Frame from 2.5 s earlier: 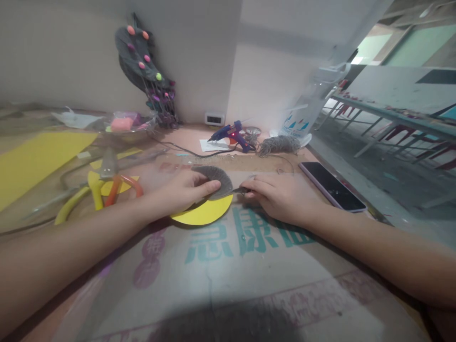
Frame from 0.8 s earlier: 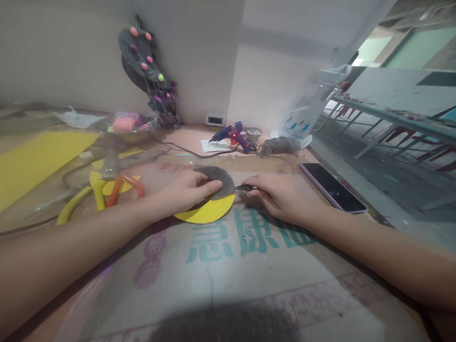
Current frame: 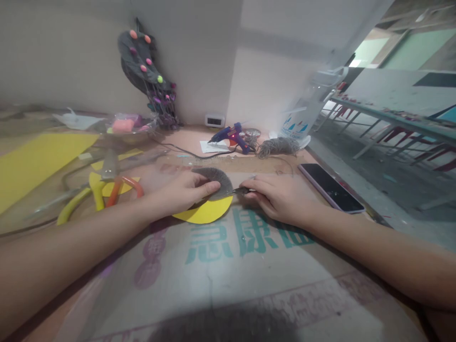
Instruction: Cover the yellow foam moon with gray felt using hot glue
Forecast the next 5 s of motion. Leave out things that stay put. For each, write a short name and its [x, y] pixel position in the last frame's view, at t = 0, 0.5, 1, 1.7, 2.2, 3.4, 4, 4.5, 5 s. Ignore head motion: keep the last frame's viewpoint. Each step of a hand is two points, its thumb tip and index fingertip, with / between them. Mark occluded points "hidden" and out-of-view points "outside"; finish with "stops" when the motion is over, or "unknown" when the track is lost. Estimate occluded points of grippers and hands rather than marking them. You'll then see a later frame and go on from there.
small thread snips: [243, 190] [243, 191] [244, 190] [244, 191] [244, 191] [250, 186] [249, 190] [256, 182] [269, 180]
right hand: [251, 194]/[244, 188] [248, 195]/[243, 189] [251, 194]/[244, 188] [249, 195]/[244, 189] [250, 195]/[244, 189] [253, 190]/[244, 181] [247, 197]/[244, 188] [250, 190]/[247, 182] [247, 183]/[251, 192]

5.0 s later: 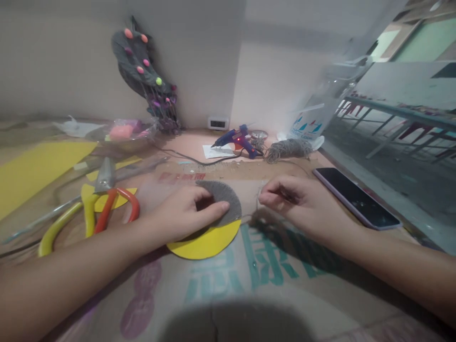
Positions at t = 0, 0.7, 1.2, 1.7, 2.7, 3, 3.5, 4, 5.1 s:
small thread snips: [284, 193] [254, 209] [256, 206] [273, 185] [250, 207] stops
left hand: [227, 205]/[209, 221] [230, 209]/[217, 219] [231, 207]/[217, 216] [231, 209]/[215, 216] [227, 207]/[218, 213] [230, 207]/[215, 216] stops
right hand: [257, 197]/[262, 207] [235, 217]/[241, 223] [238, 216]/[242, 221] [253, 191]/[250, 197] [258, 209]/[247, 201] [256, 210]/[249, 204] stops

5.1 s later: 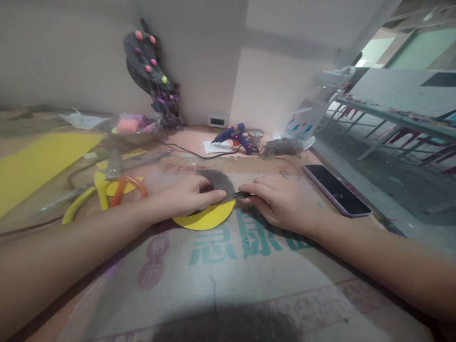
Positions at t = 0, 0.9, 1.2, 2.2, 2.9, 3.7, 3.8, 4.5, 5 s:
small thread snips: [244, 195] [246, 194] [245, 196] [243, 196] [263, 185] [252, 189] [252, 189] [252, 190] [257, 188]
right hand: [250, 197]/[242, 192] [252, 200]/[243, 192] [250, 200]/[241, 193] [247, 200]/[242, 194] [243, 192]/[246, 189] [238, 196]/[237, 199] [237, 198]/[237, 201] [236, 199]/[237, 202] [255, 191]/[247, 182]

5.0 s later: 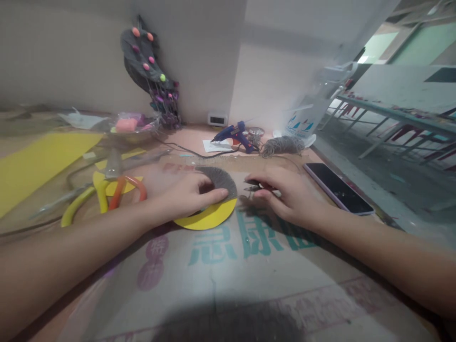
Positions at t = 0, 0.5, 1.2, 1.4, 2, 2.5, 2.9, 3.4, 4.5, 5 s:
yellow foam disc partly covered in gray: [209, 201] [209, 201] [209, 202] [209, 202] [208, 203] [208, 202] [209, 202] [209, 202] [210, 196] [209, 184]
small thread snips: [257, 187] [247, 193] [246, 193] [246, 194] [245, 195] [247, 194] [245, 196] [246, 196] [256, 167] hidden
left hand: [230, 192]/[214, 201] [230, 192]/[213, 202] [229, 194]/[213, 206] [229, 194]/[213, 206] [228, 195]/[214, 204] [229, 194]/[215, 204] [229, 194]/[215, 204] [229, 194]/[215, 204] [230, 188]/[211, 198] [224, 174]/[208, 188]
right hand: [255, 190]/[247, 181] [249, 197]/[245, 189] [250, 197]/[244, 190] [248, 199]/[244, 192] [246, 199]/[244, 195] [249, 199]/[244, 191] [246, 201]/[242, 193] [247, 198]/[242, 193] [254, 175]/[246, 162] [238, 166]/[233, 169]

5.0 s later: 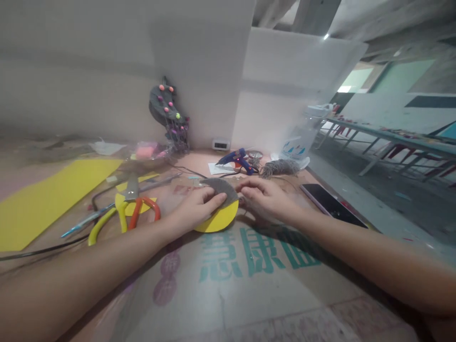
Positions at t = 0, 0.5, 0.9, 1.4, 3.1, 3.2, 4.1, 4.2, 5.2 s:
blue hot glue gun: [238, 158] [238, 158] [238, 158] [238, 158] [241, 157] [253, 155] [252, 172] [252, 168] [273, 178]
small white paper sheet: [222, 168] [222, 168] [222, 168] [222, 168] [222, 168] [229, 164] [235, 189] stops
right hand: [241, 189]/[237, 191] [240, 199]/[241, 203] [243, 196]/[238, 198] [241, 202]/[241, 205] [238, 166]/[240, 163] [244, 166]/[246, 169] [242, 181]/[239, 182] [242, 179]/[239, 180] [262, 185]/[261, 194]

